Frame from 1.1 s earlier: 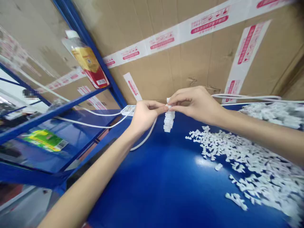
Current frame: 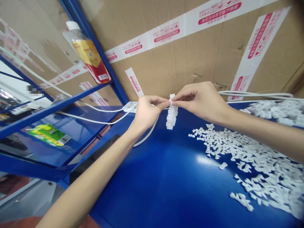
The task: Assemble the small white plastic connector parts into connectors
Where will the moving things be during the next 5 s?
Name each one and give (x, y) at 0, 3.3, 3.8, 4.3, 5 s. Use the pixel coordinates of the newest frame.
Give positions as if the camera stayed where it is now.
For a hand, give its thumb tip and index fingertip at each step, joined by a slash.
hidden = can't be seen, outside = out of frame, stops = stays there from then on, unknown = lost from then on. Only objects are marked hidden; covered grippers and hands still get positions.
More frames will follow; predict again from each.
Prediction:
tiny white plastic lever: hidden hidden (242, 168) (239, 167) (249, 205)
left hand: (173, 102)/(172, 104) outside/(250, 192) (229, 169)/(248, 168) (227, 167)/(243, 167) (260, 213)/(255, 205)

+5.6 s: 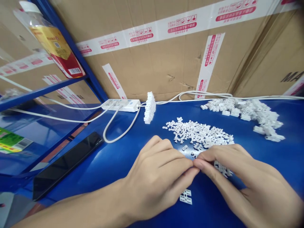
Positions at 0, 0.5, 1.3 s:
left hand: (195, 169)/(196, 170) (183, 177)/(187, 180) (182, 191)/(182, 194)
right hand: (199, 165)/(198, 166) (204, 186)/(187, 191) (193, 195)/(186, 189)

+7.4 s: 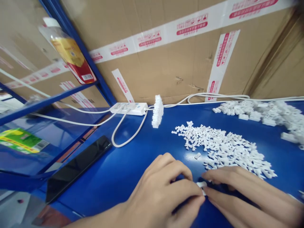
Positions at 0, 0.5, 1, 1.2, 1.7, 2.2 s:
white slotted connector housing: (202, 187) (205, 181) (157, 85) (155, 93) (156, 97) (156, 98)
left hand: (199, 194)/(202, 200) (201, 189)/(211, 192) (162, 86)/(158, 85) (160, 91)/(156, 93) (159, 98)/(157, 99) (155, 98)/(155, 100)

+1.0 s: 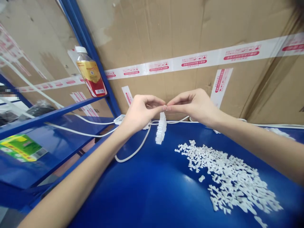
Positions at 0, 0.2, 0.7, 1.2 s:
white slotted connector housing: (165, 107) (163, 113) (162, 115) (162, 116)
left hand: (171, 109)/(166, 107) (167, 112)/(163, 112) (165, 117)/(163, 117) (161, 117)/(161, 118)
right hand: (163, 107)/(167, 109) (161, 111)/(164, 113) (161, 115)/(163, 117) (161, 116)/(164, 116)

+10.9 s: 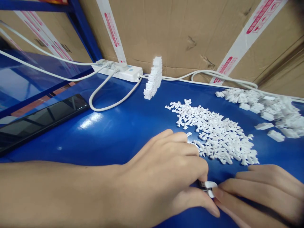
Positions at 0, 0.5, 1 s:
white plastic connector: (210, 189) (205, 185) (220, 141)
left hand: (223, 214)/(197, 188) (207, 201)/(200, 185) (204, 152)/(207, 149)

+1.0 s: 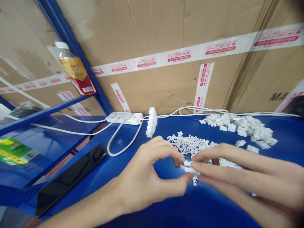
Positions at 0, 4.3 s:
left hand: (187, 176)/(186, 173) (179, 158)/(181, 146)

